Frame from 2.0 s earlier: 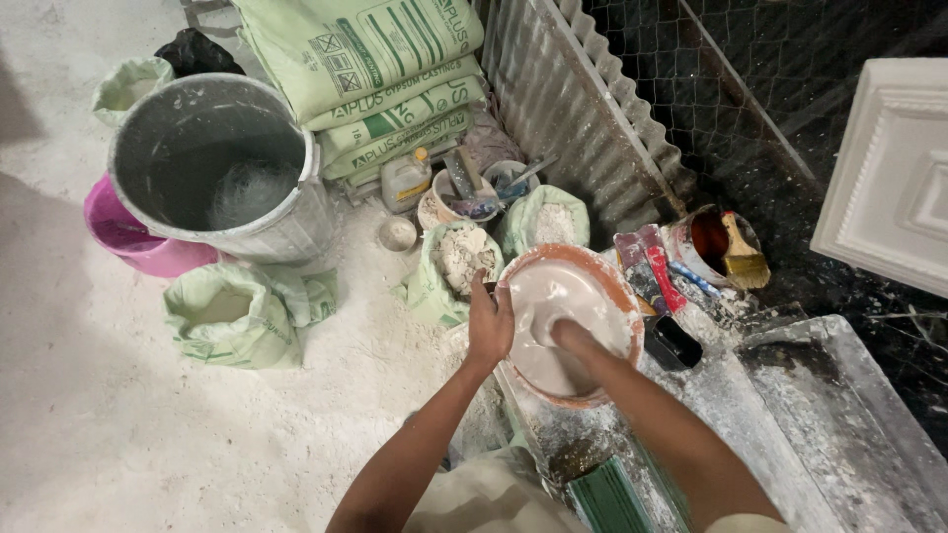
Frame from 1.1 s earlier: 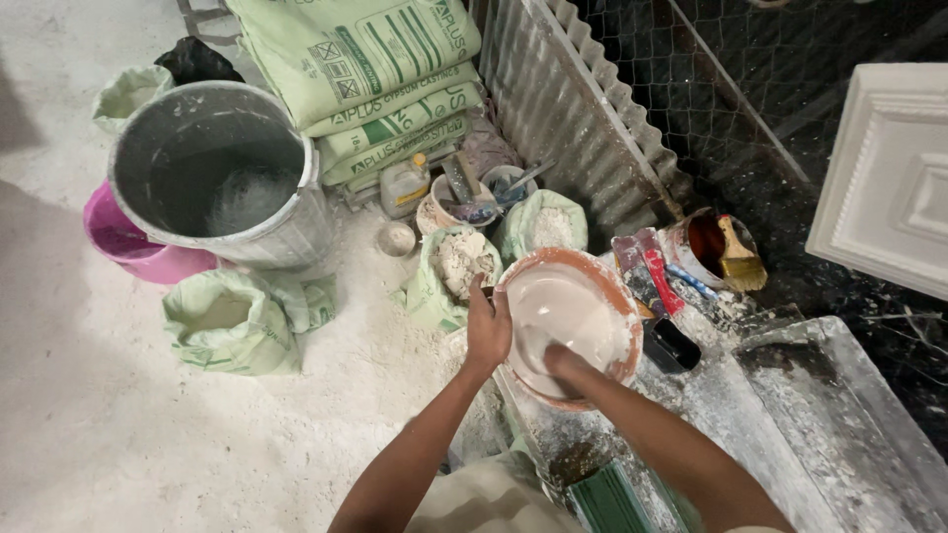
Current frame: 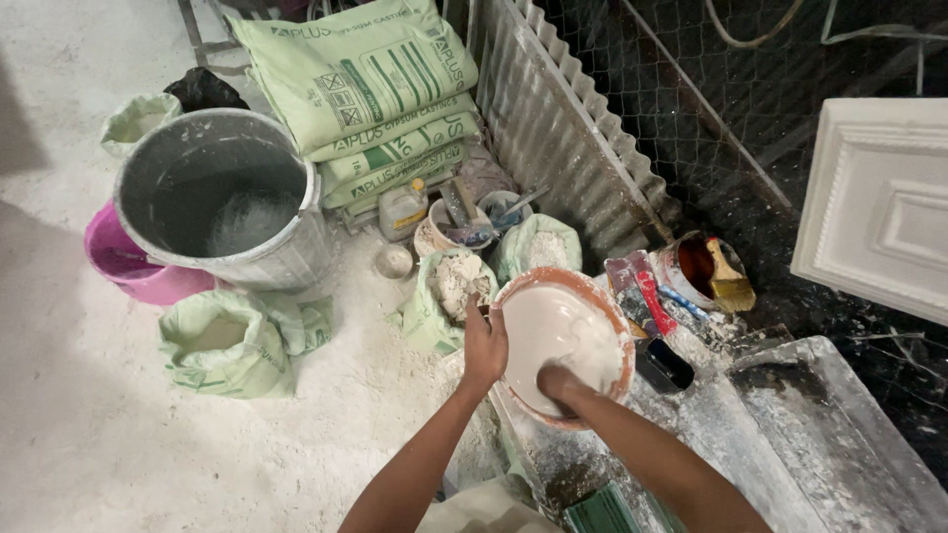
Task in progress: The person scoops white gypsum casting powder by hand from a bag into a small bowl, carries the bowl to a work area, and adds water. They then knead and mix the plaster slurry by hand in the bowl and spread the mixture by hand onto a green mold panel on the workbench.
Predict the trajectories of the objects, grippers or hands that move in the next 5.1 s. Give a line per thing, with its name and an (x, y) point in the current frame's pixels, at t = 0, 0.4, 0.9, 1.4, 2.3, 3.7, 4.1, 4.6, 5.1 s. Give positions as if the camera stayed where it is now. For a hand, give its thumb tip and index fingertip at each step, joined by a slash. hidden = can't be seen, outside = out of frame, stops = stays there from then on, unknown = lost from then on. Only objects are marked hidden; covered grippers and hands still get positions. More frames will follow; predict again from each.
right hand: (541, 385)/(541, 384) (529, 355)/(527, 359) (527, 377)/(526, 380) (529, 391)/(529, 393) (551, 396)/(552, 393) (527, 370)/(527, 364) (507, 366)/(505, 359) (520, 391)/(521, 386) (524, 355)/(527, 350)

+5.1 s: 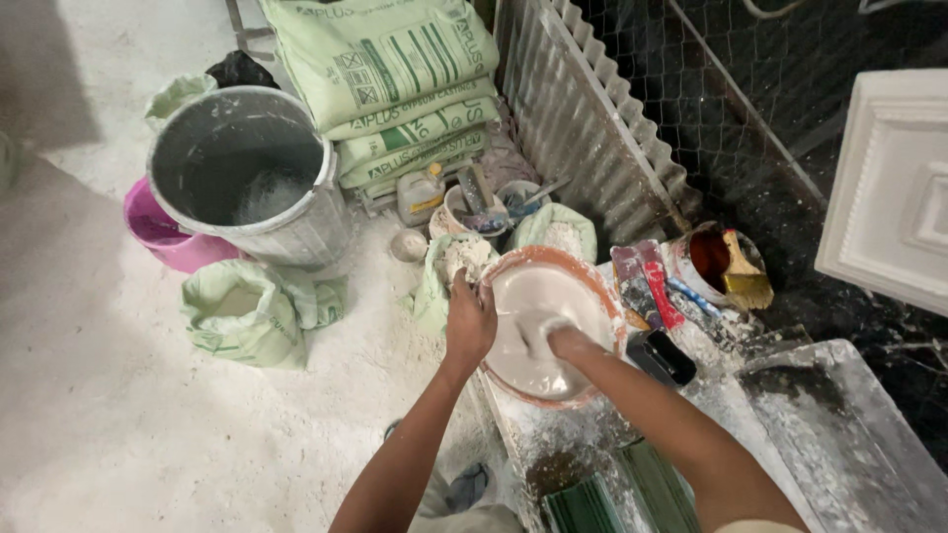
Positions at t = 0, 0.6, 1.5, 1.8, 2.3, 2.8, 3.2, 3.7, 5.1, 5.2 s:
right hand: (528, 344)/(532, 340) (526, 346)/(529, 342) (500, 347)/(500, 346) (527, 378)/(527, 375) (515, 343)/(515, 339) (522, 365)/(524, 361) (526, 351)/(527, 348) (522, 364)/(520, 365) (512, 348)/(509, 347) (517, 338)/(514, 338)

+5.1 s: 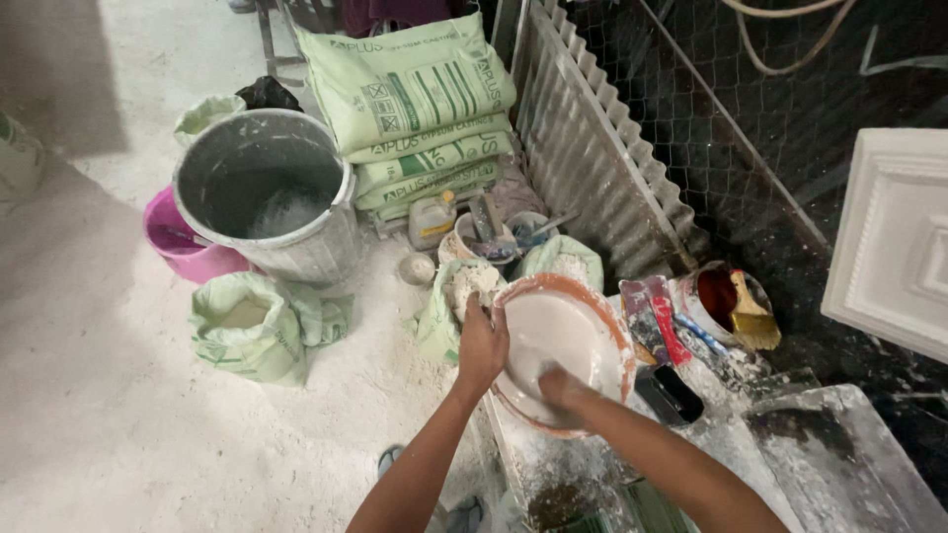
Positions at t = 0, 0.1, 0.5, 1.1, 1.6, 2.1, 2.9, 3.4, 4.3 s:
right hand: (520, 381)/(516, 380) (526, 372)/(522, 371) (543, 392)/(544, 391) (533, 379)/(537, 377) (512, 381)/(515, 381) (525, 408)/(531, 404) (549, 379)/(549, 376) (526, 408)/(526, 412) (547, 396)/(547, 398)

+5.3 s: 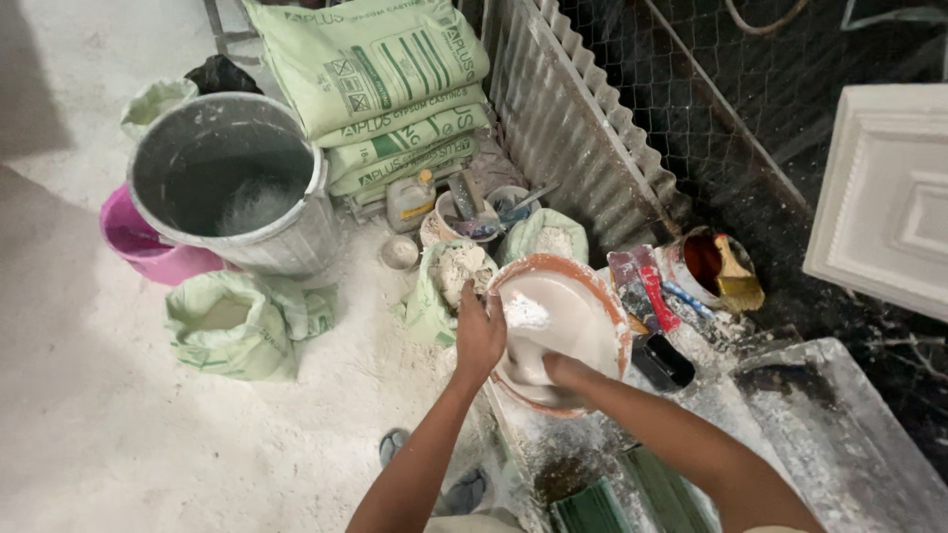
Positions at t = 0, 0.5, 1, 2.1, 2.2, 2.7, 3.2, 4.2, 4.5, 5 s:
left hand: (493, 293)/(470, 279) (497, 293)/(476, 280) (502, 307)/(481, 292) (513, 311)/(492, 291) (513, 311)/(493, 291) (509, 312)/(487, 294) (504, 314)/(482, 295) (507, 309)/(486, 290) (507, 310)/(483, 290) (496, 283)/(463, 260)
right hand: (524, 371)/(523, 376) (568, 346)/(569, 351) (526, 398)/(528, 403) (556, 374)/(560, 381) (555, 358)/(558, 365) (538, 397)/(543, 405) (553, 376)/(558, 384) (577, 343)/(583, 351) (570, 333)/(575, 342) (541, 308)/(546, 319)

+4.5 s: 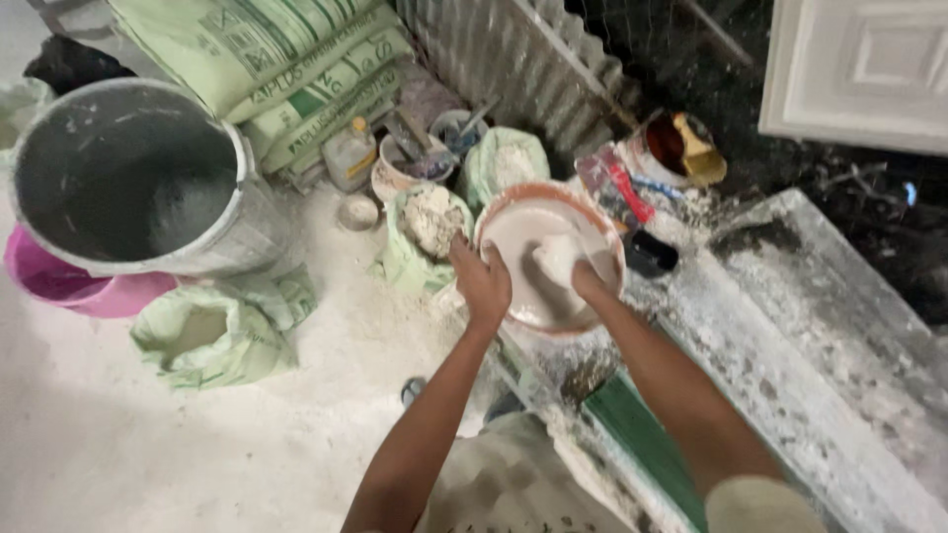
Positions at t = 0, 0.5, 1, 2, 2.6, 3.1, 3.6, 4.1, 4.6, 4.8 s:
black plastic scoop: (649, 253) (649, 253) (649, 253) (609, 289) (585, 292) (579, 238) (524, 255) (520, 254) (593, 267) (652, 305)
left hand: (488, 244)/(458, 230) (472, 220)/(432, 206) (595, 289)/(578, 260) (595, 286)/(583, 279) (575, 336)/(588, 321) (577, 274)/(574, 242) (517, 280)/(530, 260) (498, 250)/(498, 235) (570, 255)/(575, 242) (623, 285)/(625, 277)
right hand: (550, 247)/(556, 254) (519, 232)/(525, 241) (638, 319)/(642, 331) (674, 420)/(668, 423) (659, 408)/(653, 413) (666, 391)/(659, 393) (662, 394)/(657, 394) (669, 410)/(665, 410) (693, 443)/(691, 441) (710, 466)/(709, 467)

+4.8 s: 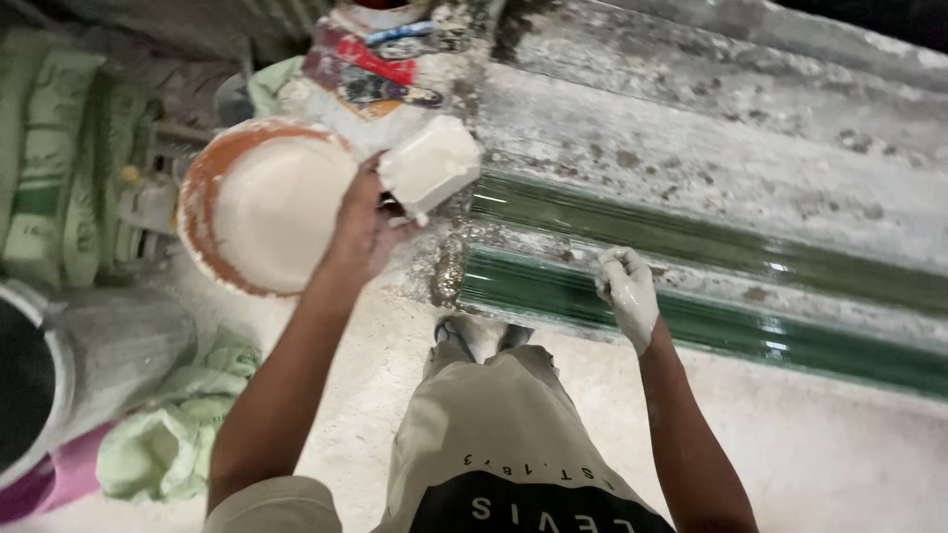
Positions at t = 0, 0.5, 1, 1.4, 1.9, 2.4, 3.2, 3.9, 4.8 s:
black plastic scoop: (428, 167) (478, 190) (482, 198) (597, 213) (849, 262) outside outside outside outside
left hand: (381, 171)/(393, 155) (451, 188)/(454, 168) (462, 193)/(464, 171) (587, 200)/(587, 181) (850, 250)/(851, 232) outside outside outside outside
right hand: (605, 260)/(605, 262) (658, 305)/(655, 310) (674, 317)/(670, 321) (770, 353)/(767, 358) outside outside outside outside outside

